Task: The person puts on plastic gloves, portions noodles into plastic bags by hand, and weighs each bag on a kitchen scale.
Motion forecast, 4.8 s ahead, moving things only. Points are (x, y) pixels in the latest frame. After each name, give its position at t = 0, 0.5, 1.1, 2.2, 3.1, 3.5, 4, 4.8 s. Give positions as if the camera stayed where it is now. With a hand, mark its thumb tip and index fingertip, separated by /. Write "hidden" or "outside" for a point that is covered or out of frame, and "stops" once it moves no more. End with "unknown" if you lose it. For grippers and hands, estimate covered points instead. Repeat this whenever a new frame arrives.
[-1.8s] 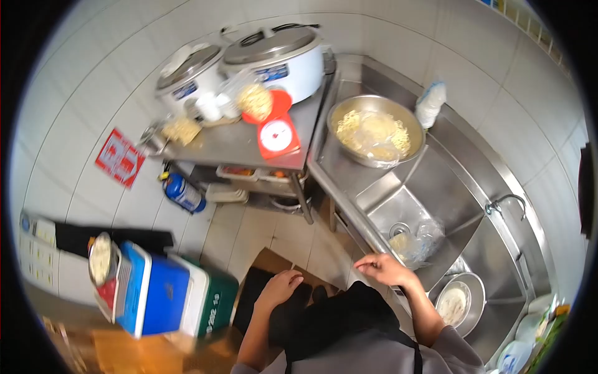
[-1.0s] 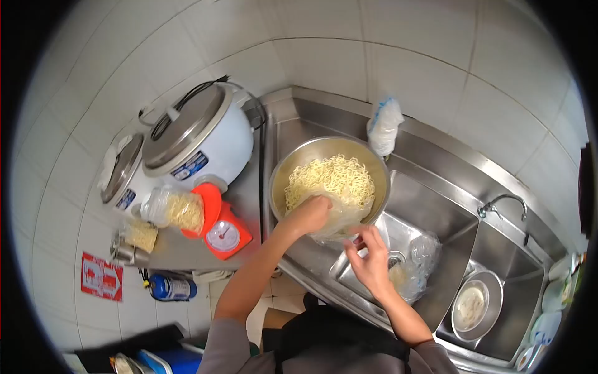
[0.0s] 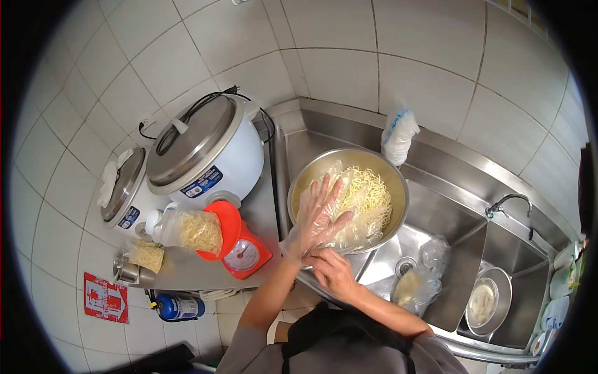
clear plastic bag of noodles: (194, 230) (194, 230) (194, 230) (194, 230) (197, 233) (206, 232) (201, 227) (195, 225)
handful of noodles: hidden hidden hidden hidden hidden hidden (177, 198) (153, 165)
left hand: (348, 214)/(340, 181) (274, 189)/(256, 173) (319, 223)/(319, 222) (348, 274)/(349, 268) (172, 234)/(173, 231) (173, 211)/(174, 207) (171, 218)/(166, 204) (172, 218)/(165, 201)
right hand: (316, 268)/(307, 261) (313, 259)/(308, 244) (329, 224)/(324, 217) (308, 213)/(312, 208) (159, 227)/(161, 222) (199, 213)/(201, 206) (173, 192)/(175, 187) (133, 138)/(141, 128)

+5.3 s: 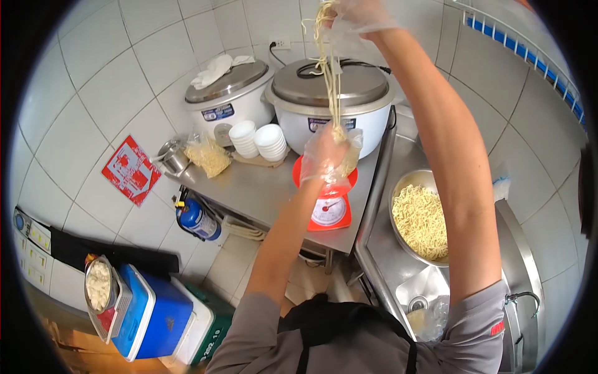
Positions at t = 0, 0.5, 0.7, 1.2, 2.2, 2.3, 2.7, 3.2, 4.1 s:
clear plastic bag of noodles: (344, 154) (329, 157) (328, 160) (325, 159) (325, 159) (325, 159) (326, 159) (324, 159) (318, 167)
handful of noodles: (329, 51) (431, 54) (470, 63) hidden hidden hidden hidden hidden hidden
left hand: (352, 142)/(335, 127) (323, 141)/(315, 131) (322, 147)/(313, 128) (303, 134)/(293, 125) (299, 122)/(288, 101) (302, 129)/(288, 117) (307, 136)/(305, 124) (303, 145)/(306, 133) (312, 135)/(313, 128)
right hand: (332, 21)/(337, 17) outside (507, 15)/(488, 8) (430, 172)/(431, 166) (405, 161)/(405, 160) (419, 207)/(421, 201) (463, 169)/(463, 171) (458, 50)/(460, 63) (327, 152)/(331, 154)

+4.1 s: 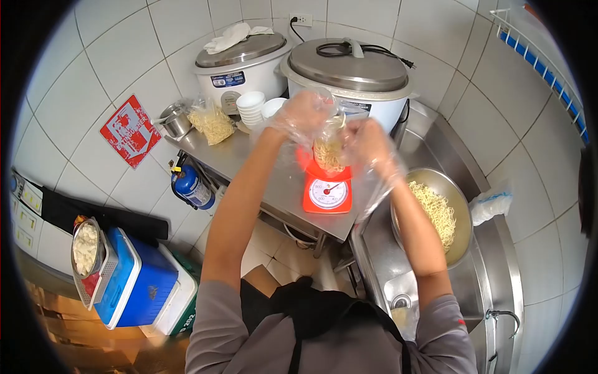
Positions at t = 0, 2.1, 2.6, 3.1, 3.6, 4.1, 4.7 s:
clear plastic bag of noodles: (328, 148) hidden hidden (336, 140) stops

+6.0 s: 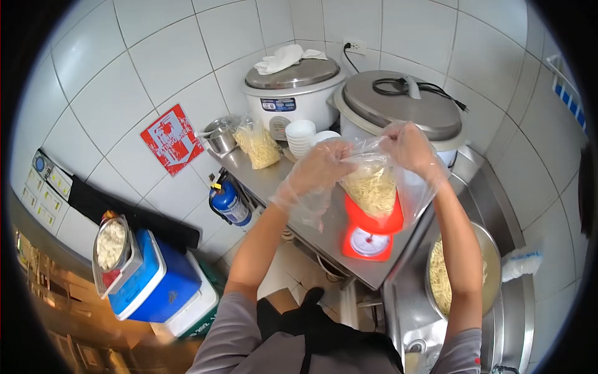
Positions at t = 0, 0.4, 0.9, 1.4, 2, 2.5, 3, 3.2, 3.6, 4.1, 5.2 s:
clear plastic bag of noodles: (371, 183) (241, 147) (250, 131) (257, 144) stops
clear plastic bag: hidden hidden hidden hidden hidden (551, 235) (489, 264) (465, 254) (464, 226) (482, 223) (484, 242)
handful of noodles: hidden hidden hidden hidden hidden hidden hidden hidden (501, 248) (468, 278) (497, 258)
left hand: (353, 168)/(351, 164) (241, 128)/(240, 127) (248, 143)/(235, 126) (243, 128)/(231, 112) (305, 150)/(300, 56) (514, 246)/(537, 230) (499, 254)/(498, 253) (469, 239)/(470, 237) (468, 214)/(467, 211) (480, 216)/(489, 202) (477, 238)/(498, 226)
right hand: (384, 140)/(383, 139) (343, 114)/(350, 111) (483, 211)/(485, 221) (465, 276)/(492, 261) (544, 261)/(543, 266) unknown

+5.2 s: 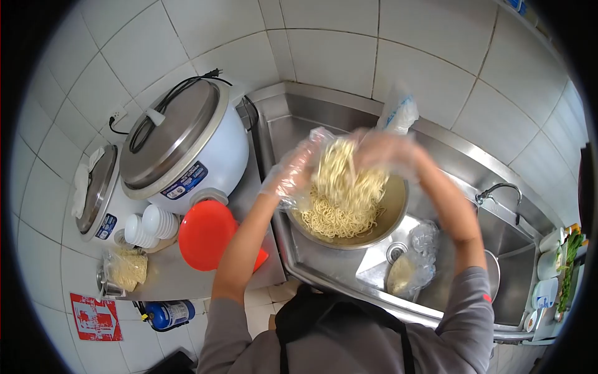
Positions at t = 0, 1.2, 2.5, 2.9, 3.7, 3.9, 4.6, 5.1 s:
clear plastic bag: (320, 164) (321, 140) (327, 137) (318, 187) (312, 183) (313, 174) (267, 98) (322, 169)
handful of noodles: (341, 168) (342, 146) (383, 66) (364, 74) (369, 117) (346, 175) (346, 28) (331, 119)
left hand: (311, 167)/(318, 138) (324, 102)/(302, 66) (305, 116)/(302, 82) (319, 168)/(316, 148) (298, 165)/(293, 139) (305, 152)/(301, 123) (246, 36)/(232, 10) (317, 151)/(318, 110)
right hand: (356, 162)/(353, 158) (346, 178)/(348, 173) (391, 25)/(390, 19) (394, 17)/(393, 16) (382, 104)/(382, 94) (360, 186)/(360, 156) outside (325, 133)/(328, 115)

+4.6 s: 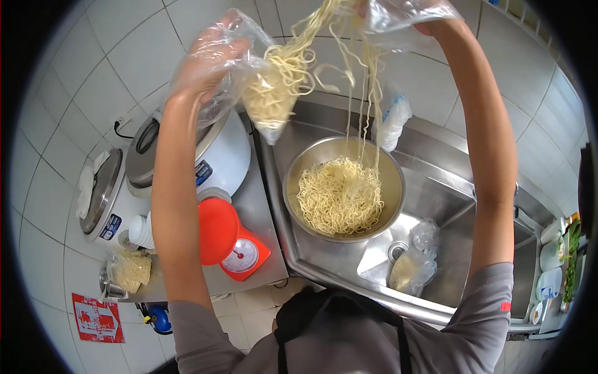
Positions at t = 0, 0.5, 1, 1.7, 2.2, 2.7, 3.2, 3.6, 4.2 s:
clear plastic bag: (269, 95) (320, 160) (323, 182) (318, 181) (309, 189) (313, 188) (313, 187) (319, 184) (309, 184)
handful of noodles: (336, 33) (327, 115) hidden hidden hidden hidden hidden hidden hidden
left hand: (251, 41)/(237, 18) (315, 143)/(314, 107) (321, 178)/(321, 145) (309, 174)/(304, 143) (305, 176)/(300, 146) (304, 175)/(294, 151) (303, 174)/(292, 147) (305, 177)/(295, 143) (292, 189)/(300, 170)
right hand: outside (321, 128)/(324, 113) (330, 146)/(331, 147) (334, 156)/(328, 142) (313, 39)/(306, 28) unknown

